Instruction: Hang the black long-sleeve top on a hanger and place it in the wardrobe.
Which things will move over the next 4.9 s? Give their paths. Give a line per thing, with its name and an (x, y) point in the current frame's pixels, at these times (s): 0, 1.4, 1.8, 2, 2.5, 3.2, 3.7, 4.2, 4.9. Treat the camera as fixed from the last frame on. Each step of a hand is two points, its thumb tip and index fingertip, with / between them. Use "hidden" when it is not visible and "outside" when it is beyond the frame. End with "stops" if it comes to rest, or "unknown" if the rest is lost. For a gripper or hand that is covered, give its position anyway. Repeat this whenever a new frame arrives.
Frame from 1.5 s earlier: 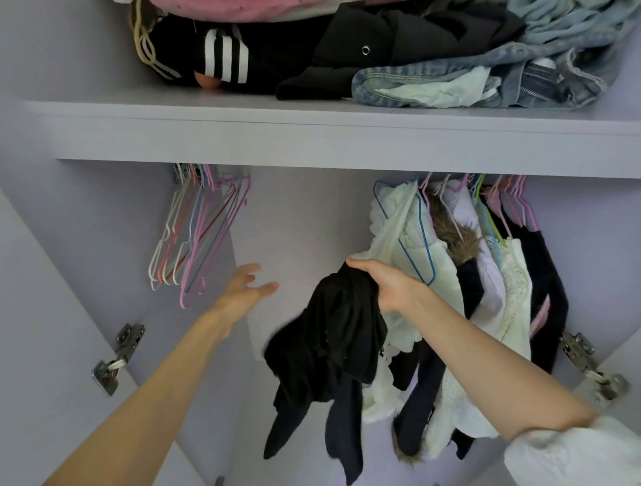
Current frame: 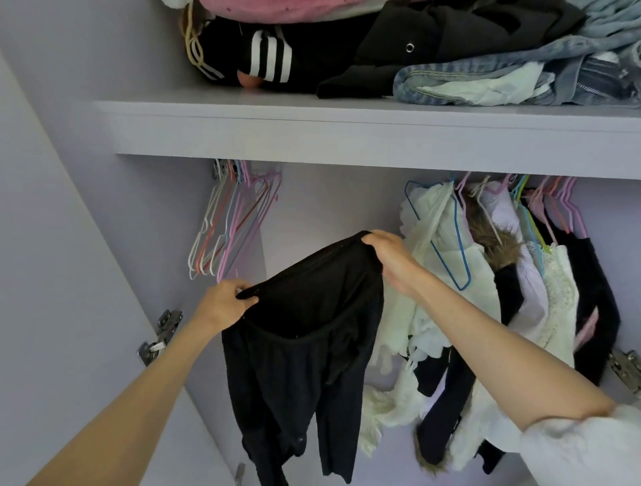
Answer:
black long-sleeve top: (303, 356) (204, 376) (247, 362) (260, 358) (263, 394) (246, 396) (271, 364) (283, 379) (287, 377)
bright pink hanger: (243, 215) (264, 210) (298, 230) (328, 245) (355, 312) (330, 322) (326, 314) (335, 305) (306, 307)
left hand: (256, 299)/(256, 300) (199, 293)/(209, 297) (213, 274)/(225, 277) (231, 281)/(240, 284) (239, 298)/(242, 296) (254, 306)/(255, 310) (303, 284)/(303, 288) (324, 261)/(292, 285) (284, 261)/(282, 273)
right hand: (360, 242)/(350, 243) (272, 210)/(273, 201) (306, 225)/(308, 232) (330, 240)/(336, 259) (360, 277)/(349, 296) (330, 282)/(334, 311) (321, 258)/(335, 283) (309, 315)/(298, 317) (383, 303)/(387, 305)

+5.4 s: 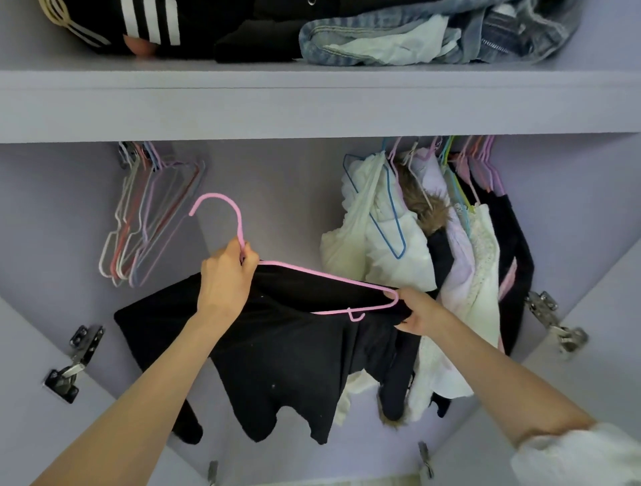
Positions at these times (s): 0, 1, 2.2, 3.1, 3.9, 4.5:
black long-sleeve top: (285, 351) (287, 360) (296, 366) (291, 343) (364, 287) (372, 307)
bright pink hanger: (270, 281) (285, 271) (271, 283) (295, 235) (380, 176) (392, 188)
left hand: (247, 246)/(249, 258) (245, 238)/(254, 253) (261, 241)/(263, 262) (239, 242)/(246, 227) (271, 173)/(270, 114) (313, 272)/(313, 234)
right hand: (380, 302)/(375, 300) (386, 307)/(383, 305) (328, 273)/(352, 284) (374, 250)/(389, 267) (386, 219)/(395, 222) (401, 285)/(396, 297)

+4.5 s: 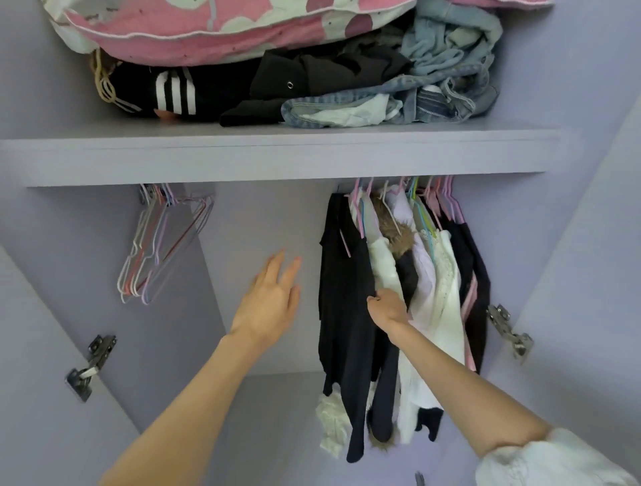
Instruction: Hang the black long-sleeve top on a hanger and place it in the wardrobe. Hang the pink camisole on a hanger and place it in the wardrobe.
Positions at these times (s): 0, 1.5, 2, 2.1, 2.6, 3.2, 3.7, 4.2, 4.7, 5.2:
black long-sleeve top: (347, 316) hidden hidden hidden hidden hidden (350, 296) stops
pink gingham camisole: hidden outside outside outside outside outside outside outside outside (249, 422)
left hand: (293, 283)/(294, 252) outside outside outside outside outside outside outside (262, 470)/(267, 458) (194, 365)/(200, 372)
right hand: (373, 298)/(369, 308) outside outside outside outside outside outside outside (398, 445)/(436, 479) (289, 332)/(283, 336)

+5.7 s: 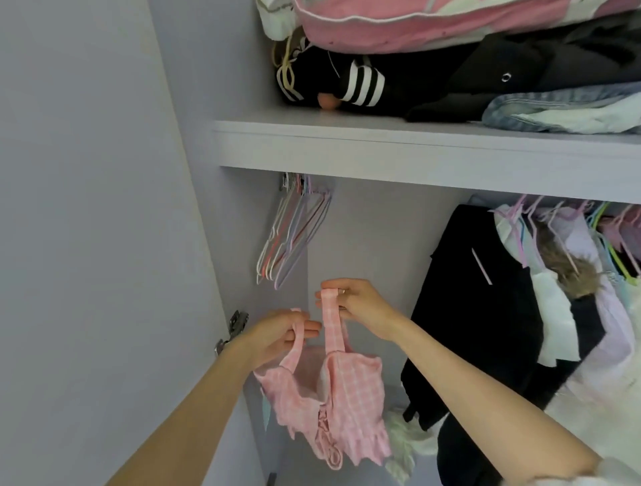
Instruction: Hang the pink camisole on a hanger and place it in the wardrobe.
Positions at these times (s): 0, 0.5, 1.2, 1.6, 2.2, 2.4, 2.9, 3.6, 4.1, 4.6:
pink gingham camisole: (330, 396) (290, 351) (279, 355) (275, 356) (307, 389) (320, 386) (324, 401) (338, 397) (351, 368) (406, 389)
pale lilac-pink hanger: (298, 235) (298, 235) (294, 234) (309, 228) (369, 247) (392, 261) (415, 349) (410, 366) (413, 349) (435, 310)
left hand: (308, 318)/(315, 320) (293, 290)/(295, 295) (274, 289)/(280, 294) (268, 295)/(275, 300) (299, 310)/(303, 317) (307, 318)/(311, 324) (309, 316)/(315, 325) (316, 356)/(329, 326) (325, 344)/(340, 345) (364, 380)/(367, 382)
right hand: (332, 301)/(320, 290) (316, 270)/(308, 268) (287, 236)/(285, 240) (305, 231)/(295, 225) (372, 236)/(365, 233) (387, 252)/(397, 272) (420, 305)/(417, 330) (399, 325)/(400, 338) (417, 299)/(412, 304) (456, 281)/(446, 287)

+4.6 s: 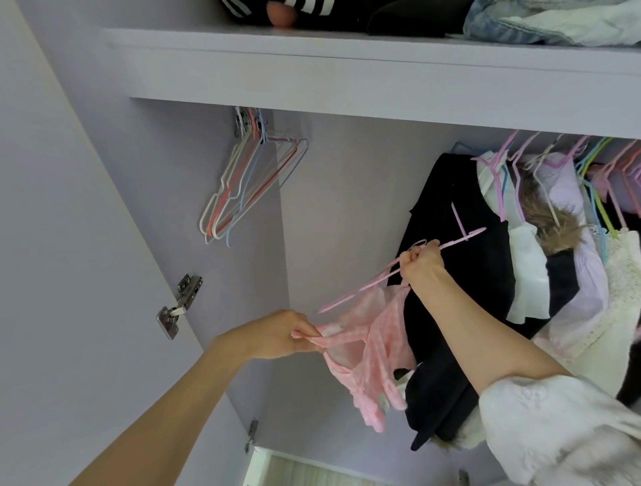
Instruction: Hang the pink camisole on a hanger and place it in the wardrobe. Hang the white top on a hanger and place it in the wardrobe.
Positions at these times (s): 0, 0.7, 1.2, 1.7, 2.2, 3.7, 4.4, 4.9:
pink gingham camisole: (369, 351) (320, 361) (347, 351) (390, 316) (424, 281) (426, 271) stops
pale lilac-pink hanger: (406, 269) (348, 291) (341, 290) (410, 251) (463, 226) (469, 219) (475, 199) (475, 199)
left hand: (323, 345)/(326, 346) (344, 334)/(333, 345) (330, 322)/(337, 325) (354, 196)/(361, 150) (347, 167)/(380, 104) (345, 170)/(379, 106) (387, 394)/(397, 368) outside
right hand: (429, 238)/(418, 244) (349, 263)/(349, 255) (343, 281)/(332, 277) (421, 244)/(409, 245) (476, 207)/(466, 200) (480, 218)/(476, 209) (473, 429)/(477, 407) outside

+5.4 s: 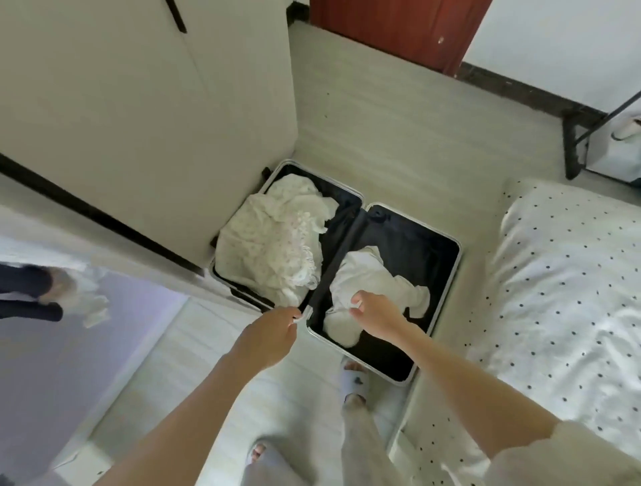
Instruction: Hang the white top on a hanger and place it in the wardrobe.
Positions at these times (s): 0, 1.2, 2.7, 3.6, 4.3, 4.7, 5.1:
white long-sleeve top: (366, 286) (363, 285) outside outside outside outside outside
left hand: (294, 319)/(301, 306) (323, 303)/(323, 287) (156, 475)/(149, 376) outside outside outside outside
right hand: (349, 306)/(353, 299) (353, 296)/(360, 298) (162, 390)/(48, 408) outside unknown

